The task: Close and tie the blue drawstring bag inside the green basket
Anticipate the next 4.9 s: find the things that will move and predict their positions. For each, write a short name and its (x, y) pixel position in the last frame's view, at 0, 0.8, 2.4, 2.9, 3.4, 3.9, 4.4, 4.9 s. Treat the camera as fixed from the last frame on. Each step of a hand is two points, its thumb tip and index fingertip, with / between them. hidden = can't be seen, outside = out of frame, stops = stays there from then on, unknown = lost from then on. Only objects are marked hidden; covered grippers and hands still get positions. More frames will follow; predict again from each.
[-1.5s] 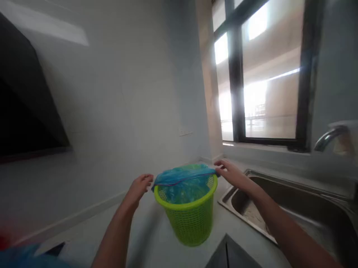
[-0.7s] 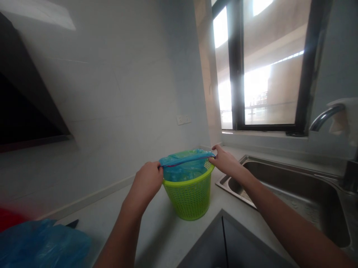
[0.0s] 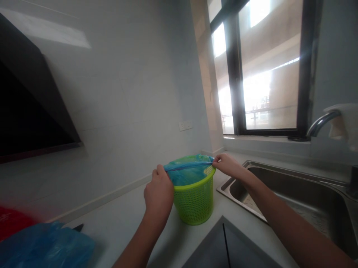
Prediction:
blue drawstring bag: (189, 170) (186, 170) (193, 174) (196, 176) (195, 178) (191, 179) (185, 182) (181, 183)
green plastic mesh basket: (194, 199) (194, 199) (194, 201) (199, 207) (198, 209) (194, 212) (190, 217) (186, 217)
left hand: (164, 174)/(165, 176) (180, 192)/(181, 192) (167, 169)/(169, 171) (171, 172)/(172, 176) (176, 177)/(173, 178) (164, 166)/(161, 161) (152, 165)/(151, 170) unknown
right hand: (214, 165)/(216, 168) (214, 173)/(216, 172) (213, 162)/(211, 159) (208, 158)/(207, 154) (213, 163)/(213, 156) (213, 164)/(210, 155) (215, 156)/(213, 152) (211, 175)/(211, 179)

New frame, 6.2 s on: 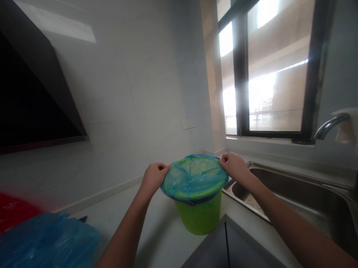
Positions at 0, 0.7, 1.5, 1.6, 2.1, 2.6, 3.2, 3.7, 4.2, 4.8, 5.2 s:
blue drawstring bag: (195, 177) (192, 178) (187, 177) (187, 177) (186, 175) (182, 169) (188, 169) (188, 163) (191, 168) (193, 167) (195, 167)
green plastic mesh basket: (198, 211) (196, 213) (193, 209) (193, 209) (193, 205) (194, 201) stops
left hand: (171, 167)/(168, 173) (161, 162)/(160, 163) (156, 162)/(158, 164) (162, 165)/(164, 168) unknown
right hand: (222, 161)/(225, 167) (213, 161)/(215, 166) (217, 158)/(226, 177) (215, 173)/(224, 187) (212, 165)/(218, 169) (216, 154)/(215, 153) (224, 147)/(226, 153) (228, 146)/(229, 148) (222, 153)/(225, 155) (222, 148)/(222, 150) (233, 144)/(238, 145)

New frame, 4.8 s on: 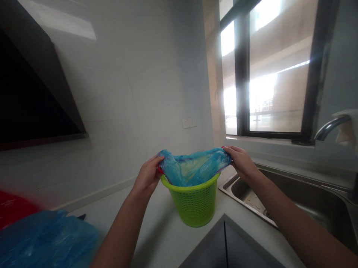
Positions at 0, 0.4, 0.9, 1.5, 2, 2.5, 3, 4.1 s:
blue drawstring bag: (192, 167) (194, 166) (196, 161) (199, 165) (198, 161) (192, 163) (195, 165) (194, 165)
left hand: (166, 159)/(166, 157) (161, 175)/(165, 174) (161, 165)/(160, 170) (169, 162)/(164, 157) (163, 158)/(159, 159) (155, 159)/(149, 153) (162, 163)/(155, 158) (161, 159)/(147, 148)
right hand: (223, 148)/(222, 150) (234, 144)/(239, 145) (239, 138)/(241, 138) (233, 142)/(238, 145) (241, 142)/(247, 141) (233, 146)/(237, 146) (235, 145)/(240, 143) (231, 145)/(230, 142)

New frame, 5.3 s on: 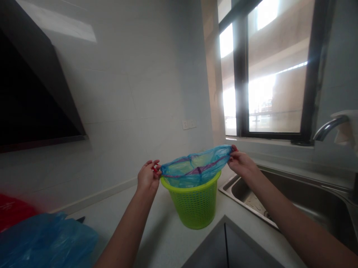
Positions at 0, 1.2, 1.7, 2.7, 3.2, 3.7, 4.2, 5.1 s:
left hand: (157, 165)/(151, 161) (160, 167)/(155, 162) (162, 169)/(157, 162) (165, 169)/(160, 162) (166, 169)/(162, 162) (166, 169)/(161, 163) (162, 167)/(157, 161) (163, 160)/(159, 157)
right hand: (229, 155)/(232, 147) (222, 150)/(217, 148) (225, 148)/(221, 147) (221, 147)/(217, 152) (221, 152)/(223, 148) (228, 154)/(231, 148) (227, 153)/(230, 146) (233, 144)/(237, 148)

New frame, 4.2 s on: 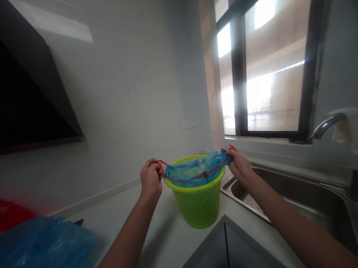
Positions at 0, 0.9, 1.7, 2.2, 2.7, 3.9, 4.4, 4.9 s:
blue drawstring bag: (197, 170) (197, 170) (191, 172) (192, 177) (194, 174) stops
left hand: (161, 168)/(155, 162) (161, 161)/(158, 157) (182, 156)/(184, 158) (191, 155)/(193, 157) (191, 157)/(191, 157) (194, 162)/(191, 160) (190, 157)/(190, 158) (191, 157)/(190, 158)
right hand: (226, 153)/(229, 145) (231, 143)/(236, 147) (198, 147)/(193, 148) (190, 163)/(189, 167) (193, 155)/(193, 161) (190, 159)/(192, 164) (195, 160)/(198, 158) (190, 158)/(190, 162)

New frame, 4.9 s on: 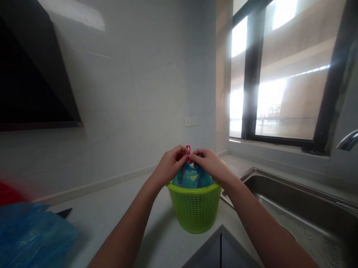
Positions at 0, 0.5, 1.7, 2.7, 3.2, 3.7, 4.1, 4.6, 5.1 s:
blue drawstring bag: (192, 176) (194, 177) (193, 176) (192, 176) (191, 176) (188, 175) (191, 166) (190, 164) (193, 173)
left hand: (191, 156)/(190, 157) (194, 161)/(192, 159) (191, 159)/(193, 156) (185, 157)/(188, 154) (188, 161)/(189, 162) (182, 158)/(183, 156) (169, 148)/(166, 146) (159, 147)/(155, 148) (192, 149)/(184, 148)
right hand: (189, 157)/(190, 161) (190, 154)/(193, 162) (193, 156)/(191, 162) (192, 161)/(189, 167) (193, 157)/(192, 165) (190, 156)/(188, 159) (210, 147)/(210, 148) (218, 142)/(219, 142) (197, 152)/(190, 150)

